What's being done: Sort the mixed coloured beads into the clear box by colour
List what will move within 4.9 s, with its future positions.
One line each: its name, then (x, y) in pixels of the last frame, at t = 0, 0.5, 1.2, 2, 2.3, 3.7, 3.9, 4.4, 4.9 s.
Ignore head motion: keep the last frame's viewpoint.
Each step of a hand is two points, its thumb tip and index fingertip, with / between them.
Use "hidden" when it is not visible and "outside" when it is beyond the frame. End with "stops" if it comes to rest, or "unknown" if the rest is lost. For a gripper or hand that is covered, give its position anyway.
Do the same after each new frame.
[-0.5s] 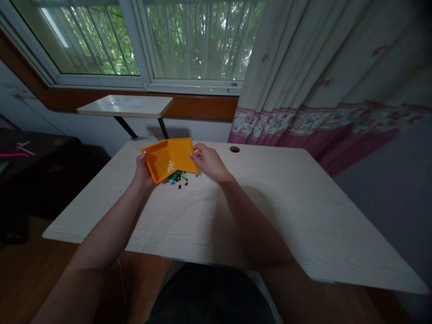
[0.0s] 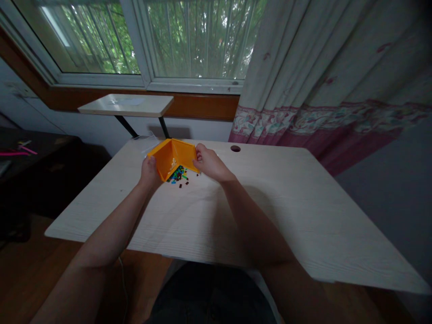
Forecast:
orange hinged plastic case: (173, 158) (176, 158) (177, 155) (176, 156) (175, 157) (180, 150) (180, 150) (178, 158) (176, 153)
right hand: (195, 161)/(194, 156) (201, 164)/(194, 156) (204, 162)/(197, 160) (204, 163)/(198, 163) (205, 161)/(198, 161) (203, 146)/(198, 135) (197, 143)/(192, 133) (180, 156)/(174, 144) (175, 168)/(176, 147)

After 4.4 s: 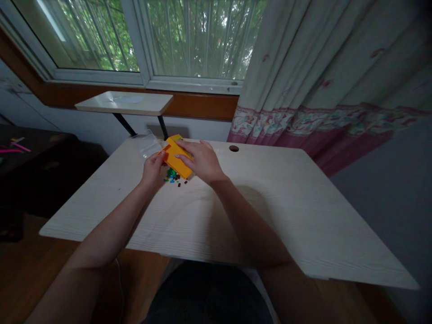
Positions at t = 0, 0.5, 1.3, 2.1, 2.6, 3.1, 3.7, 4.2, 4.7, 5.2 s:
orange hinged plastic case: (178, 157) (176, 152) (192, 157) (208, 149) (205, 150) stops
left hand: (165, 152)/(169, 157) (169, 155)/(171, 159) (163, 150)/(169, 154) (133, 146)/(145, 151) (138, 146)/(149, 151) (158, 151)/(164, 154) (154, 151)/(162, 155) (179, 168)/(179, 163) (187, 175)/(187, 170) (199, 183)/(200, 170)
right hand: (180, 155)/(174, 143) (175, 167)/(176, 146) (214, 133)/(213, 146) (229, 148)/(225, 149) (222, 151)/(219, 149) (220, 153)/(221, 148) (190, 153)/(186, 156) (193, 150)/(184, 154) (239, 157)/(225, 163) (278, 171)/(265, 171)

